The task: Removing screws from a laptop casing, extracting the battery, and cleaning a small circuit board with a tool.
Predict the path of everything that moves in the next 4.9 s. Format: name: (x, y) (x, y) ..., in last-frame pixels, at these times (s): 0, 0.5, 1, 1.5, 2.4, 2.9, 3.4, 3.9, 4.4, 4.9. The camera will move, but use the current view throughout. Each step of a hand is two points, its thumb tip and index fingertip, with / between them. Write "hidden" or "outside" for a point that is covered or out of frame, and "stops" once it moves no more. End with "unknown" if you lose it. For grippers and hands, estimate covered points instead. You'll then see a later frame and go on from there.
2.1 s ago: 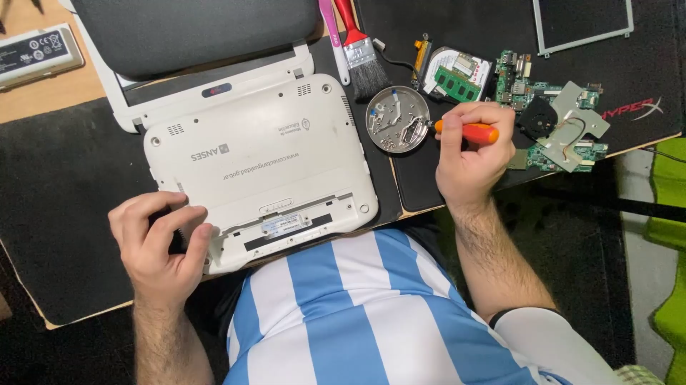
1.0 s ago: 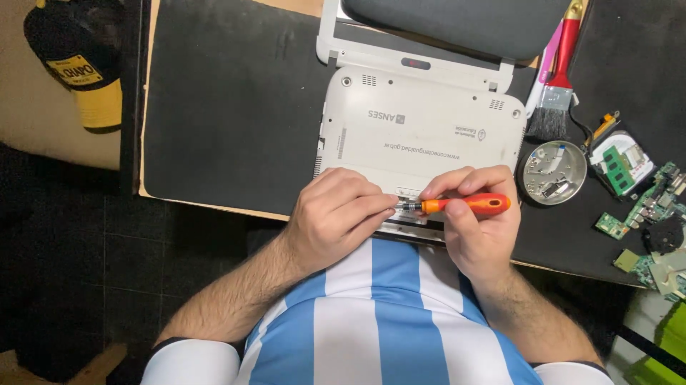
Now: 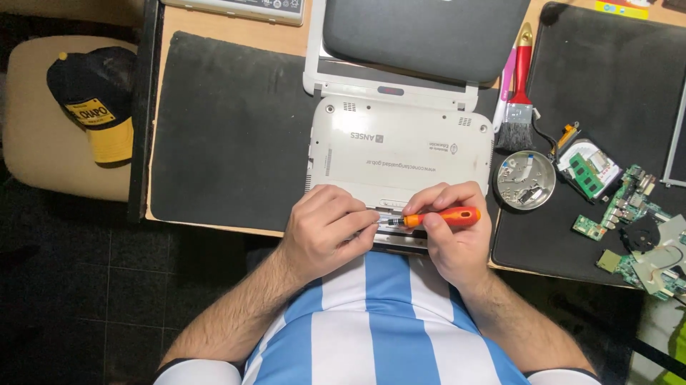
orange-handled screwdriver: (437, 218) (439, 219) (439, 220) (436, 219) (362, 212) (360, 214) hidden hidden hidden hidden
white laptop: (399, 171) (399, 171) (399, 171) (399, 171) (386, 168) (392, 168) (395, 165) (385, 165) (378, 166) (377, 166)
left hand: (377, 218)/(376, 219) (376, 217)/(378, 218) (378, 219)/(380, 218) (324, 205)/(329, 204) (318, 240)/(316, 234) (326, 243)/(325, 227) (331, 248)/(320, 231) (316, 255)/(309, 233) (310, 248)/(298, 236) (311, 244)/(293, 240)
right hand: (428, 216)/(439, 205) (431, 216)/(442, 206) (430, 216)/(444, 207) (429, 214)/(445, 205) (344, 218)/(359, 201) (344, 221)/(356, 205) (326, 229)/(325, 223) (329, 214)/(335, 227) (330, 228)/(339, 238) (339, 217)/(351, 229)

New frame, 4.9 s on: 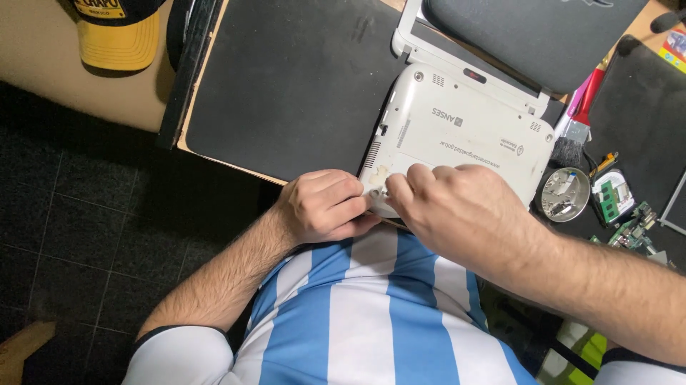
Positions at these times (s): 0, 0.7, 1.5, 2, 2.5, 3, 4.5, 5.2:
white laptop: (458, 148) (457, 147) (457, 146) (457, 146) (457, 146) (459, 146) (454, 163) (463, 161)
left hand: (381, 212)/(358, 205) (382, 215)/(361, 204) (382, 214)/(367, 200) (382, 215)/(358, 207) (383, 213)/(363, 201) (382, 211)/(358, 205) (403, 217)/(386, 211) outside
right hand: (413, 191)/(422, 205) (395, 203)/(414, 205) (415, 204)/(410, 208) (419, 199)/(412, 204) (410, 207)/(406, 202) (414, 198)/(407, 197) (532, 221)/(536, 221) (462, 193)/(462, 197)

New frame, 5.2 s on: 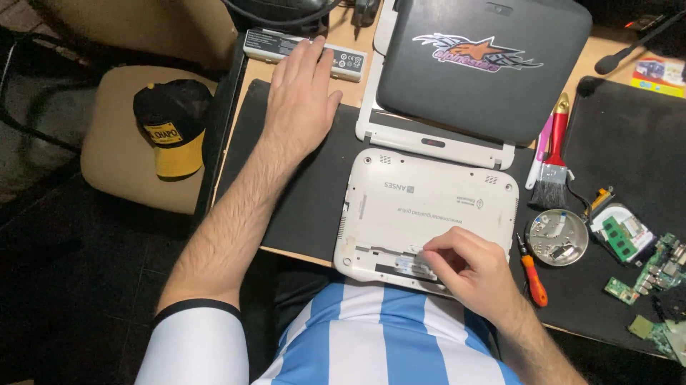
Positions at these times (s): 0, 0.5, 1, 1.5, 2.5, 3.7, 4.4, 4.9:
white laptop battery: (304, 55) (303, 86) (366, 182) (447, 247) (432, 264) (412, 272) stops
left hand: (337, 93)/(328, 51) (343, 105)/(330, 72) (415, 204)/(399, 160) (384, 238)/(381, 202) (433, 252)/(438, 217) (380, 279)/(387, 248) (375, 277)/(381, 248) (374, 272)/(380, 249)
right hand: (427, 252)/(427, 255) (468, 237)/(456, 240) (455, 253)/(455, 209) (494, 265)/(486, 252) (424, 313)/(426, 316) (426, 290)/(425, 272) (426, 292)/(423, 273) (429, 286)/(421, 271)

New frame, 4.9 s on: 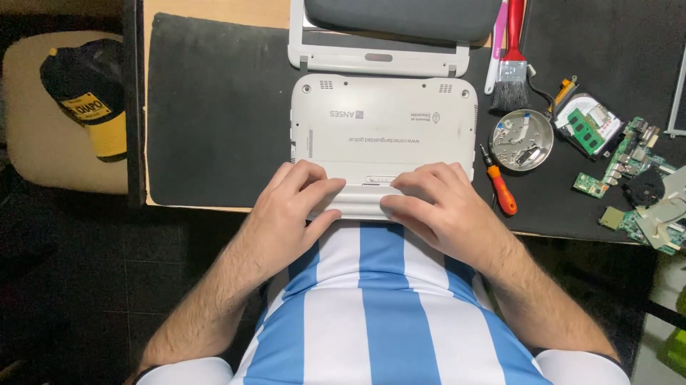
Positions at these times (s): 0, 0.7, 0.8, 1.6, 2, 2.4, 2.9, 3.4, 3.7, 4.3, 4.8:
white laptop: (383, 149) (383, 149) (383, 149) (383, 147) (382, 148) (383, 148) (382, 156) (389, 171) (383, 178) (247, 96) (177, 85)
white laptop battery: (370, 203) (373, 204) (372, 205) (376, 205) (374, 206) (367, 205) (374, 208) (387, 214) (384, 192) hidden hidden
left hand: (336, 212)/(338, 186) (340, 181)/(337, 186) (340, 181)/(337, 186) (339, 204)/(349, 192) (338, 204)/(348, 191) (338, 204)/(346, 193) (332, 221)/(333, 172) (333, 249)/(311, 197) (308, 259)/(297, 189) (133, 135)/(121, 113) (168, 156)/(122, 146)
right hand: (396, 216)/(384, 202) (399, 187)/(398, 187) (398, 188)/(398, 186) (417, 214)/(404, 202) (382, 213)/(375, 185) (372, 212)/(375, 183) (418, 227)/(412, 193) (436, 224)/(464, 209) (458, 191)/(493, 169) (310, 107)/(352, 28) (205, 64)/outside

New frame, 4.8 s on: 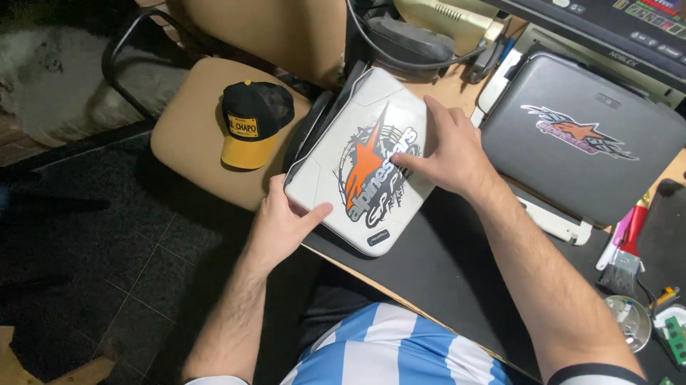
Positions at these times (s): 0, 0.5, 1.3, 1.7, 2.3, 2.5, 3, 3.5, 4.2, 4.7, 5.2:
orange-handled screwdriver: (591, 359) (591, 359) (591, 359) (591, 359) (603, 365) (588, 368) (680, 366) (669, 272) stops
white laptop: (364, 163) (363, 164) (365, 151) (361, 139) (355, 141) stops
round metal parts dish: (627, 323) (627, 323) (627, 323) (627, 323) (627, 323) (628, 330) (614, 327) stops
thin black cable with connector: (640, 287) (640, 287) (640, 287) (640, 287) (640, 287) (640, 287) (640, 287) (649, 290) (663, 295) (668, 270) (684, 274)
left hand: (333, 209)/(292, 181) (342, 224)/(297, 176) (352, 223)/(303, 178) (357, 217)/(330, 174) (572, 357)/(574, 352) (608, 336)/(624, 340) (594, 334)/(605, 331) (589, 331)/(597, 328) (588, 332)/(590, 325) stops
right hand: (393, 158)/(431, 100) (396, 155)/(426, 101) (380, 256)/(405, 172) (415, 255)/(419, 226) outside (600, 384)/(604, 380) outside outside (674, 313)/(682, 294) (669, 285)/(672, 284) (667, 289)/(669, 285)

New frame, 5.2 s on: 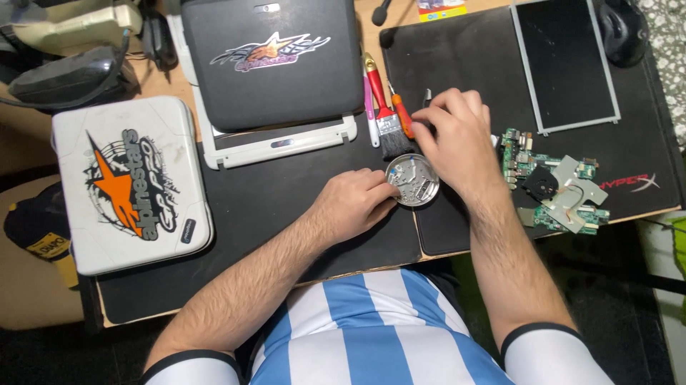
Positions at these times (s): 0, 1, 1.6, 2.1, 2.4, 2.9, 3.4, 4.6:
small L-shaped green circuit board: (514, 153) (514, 153) (514, 153) (514, 153) (514, 153) (514, 153) (512, 159) (337, 200)
left hand: (392, 201)/(390, 195) (398, 197)/(403, 189) (395, 199)/(398, 195) (432, 231)/(438, 220) (429, 219)/(435, 224) (420, 233)/(430, 230) (423, 235)/(426, 234) (334, 183)/(344, 179)
right hand: (416, 125)/(416, 121) (454, 252)/(445, 252) (479, 249)/(465, 246) (463, 252)/(468, 198) (454, 254)/(453, 202) (462, 223)/(460, 219) (493, 197)/(495, 185) (395, 196)/(388, 188)

